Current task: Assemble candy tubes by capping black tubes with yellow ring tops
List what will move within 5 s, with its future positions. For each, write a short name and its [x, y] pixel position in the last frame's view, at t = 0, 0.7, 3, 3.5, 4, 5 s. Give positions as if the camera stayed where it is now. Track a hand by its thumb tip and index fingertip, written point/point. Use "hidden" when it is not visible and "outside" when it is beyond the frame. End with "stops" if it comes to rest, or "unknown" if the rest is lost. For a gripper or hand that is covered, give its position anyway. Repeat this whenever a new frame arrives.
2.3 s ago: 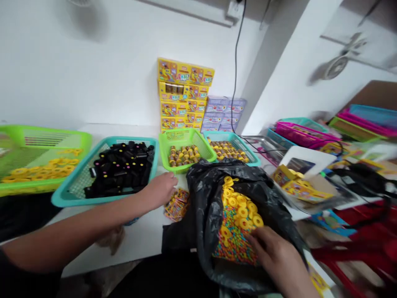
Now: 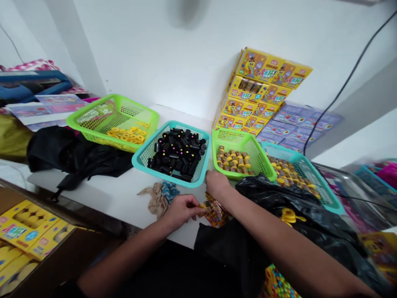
black tube with yellow cap: hidden [233, 217] hidden hidden [317, 269] [314, 266]
printed yellow label sleeve: [202, 210] [223, 216] hidden hidden [345, 277] [334, 269]
left hand: [207, 209]/[198, 211] [229, 227]/[223, 222] unknown
right hand: [203, 181]/[205, 175] [235, 222]/[232, 214] unknown

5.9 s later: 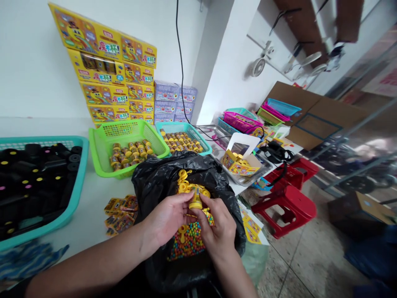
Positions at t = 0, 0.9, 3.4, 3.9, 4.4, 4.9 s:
black tube: hidden hidden hidden [77, 166] [182, 205] [183, 206]
black tube: hidden hidden hidden [91, 180] [194, 209] [197, 242]
left hand: [194, 192]/[198, 195] [198, 197]/[200, 203] [45, 187]/[38, 177] [85, 172]/[77, 164] [187, 209]/[184, 204] [176, 206]/[177, 206]
right hand: [200, 208]/[199, 197] [201, 210]/[198, 203] [192, 222]/[193, 222] [182, 205]/[182, 202] [185, 210]/[182, 200] [194, 222]/[191, 217]

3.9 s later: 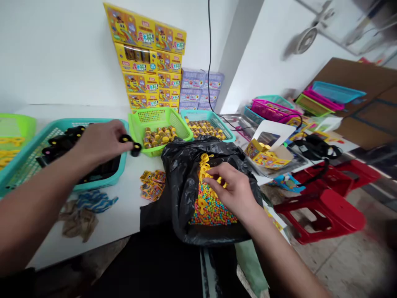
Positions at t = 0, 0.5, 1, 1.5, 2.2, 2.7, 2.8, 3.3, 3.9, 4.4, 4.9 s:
black tube: [125, 139] [205, 180] [206, 182] [206, 183] [205, 175] [205, 182] [204, 183] [202, 183] hidden hidden [210, 191]
black tube: [136, 149] [216, 185] [216, 216] [216, 211] stops
yellow ring cap: hidden hidden hidden hidden [217, 190] [215, 183] [212, 182] [209, 180] [214, 183] [213, 185] [215, 187]
left hand: [131, 145]/[125, 138] [209, 184]/[207, 180] [199, 181]/[200, 182] [197, 185]/[201, 177] [210, 184]/[206, 178] [210, 190]/[209, 185] [210, 192]/[208, 188] [212, 191]/[208, 186] [212, 179]/[211, 184] [211, 179]/[206, 188] [211, 185]/[209, 189]
right hand: [206, 178]/[206, 176] [207, 186]/[205, 177] [214, 200]/[211, 196] [205, 189]/[206, 180] [219, 194]/[218, 191] [215, 178]/[216, 179] [211, 178]/[213, 180] [210, 176]/[209, 183] [215, 176]/[216, 182] [220, 180]/[216, 185] [213, 187]/[213, 185]

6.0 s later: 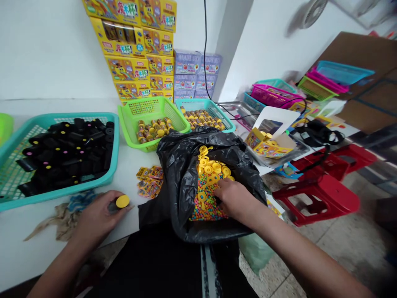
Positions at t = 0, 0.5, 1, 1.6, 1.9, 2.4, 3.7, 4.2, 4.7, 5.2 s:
black tube: [116, 206] [119, 205] [124, 204] stops
black tube: [218, 199] [208, 201] [200, 187] [193, 187] [201, 191] [201, 192] [200, 189] [204, 190] stops
yellow ring cap: hidden hidden hidden [218, 180] [209, 188] [209, 189] [208, 187] [211, 189] [214, 185] [213, 186]
left hand: [130, 203]/[124, 199] [166, 208]/[164, 199] [206, 195]/[206, 181] [199, 195]/[200, 182] [204, 197]/[207, 193] [204, 197]/[202, 199] [212, 197]/[208, 194] [211, 182]/[207, 192] [221, 195]/[212, 193] [218, 197]/[208, 197]
right hand: [221, 203]/[216, 201] [209, 210]/[206, 199] [206, 190]/[205, 187] [210, 182]/[212, 185] [210, 181]/[215, 185] [209, 182]/[214, 186] [209, 179]/[208, 187] [212, 180]/[211, 187] stops

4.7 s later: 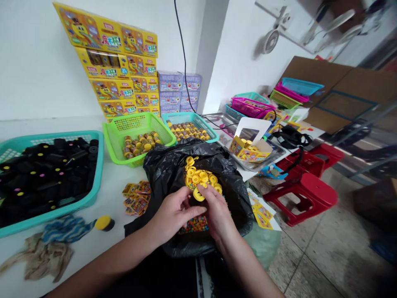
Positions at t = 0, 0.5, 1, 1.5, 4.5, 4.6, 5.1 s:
black tube: [193, 199] [192, 198] hidden hidden [115, 211] stops
yellow ring cap: [199, 194] [198, 195] [198, 198] [198, 201] [112, 206] stops
left hand: [205, 203]/[198, 201] [203, 204]/[195, 207] [198, 195]/[194, 205] [197, 196]/[193, 207] [38, 191]/[30, 194] [35, 199]/[33, 193] [170, 198]/[165, 200]
right hand: [198, 185]/[197, 194] [198, 187]/[199, 194] [196, 189]/[198, 196] [195, 191]/[198, 197] [171, 206]/[169, 204] [172, 206]/[171, 205] [170, 200]/[171, 189]

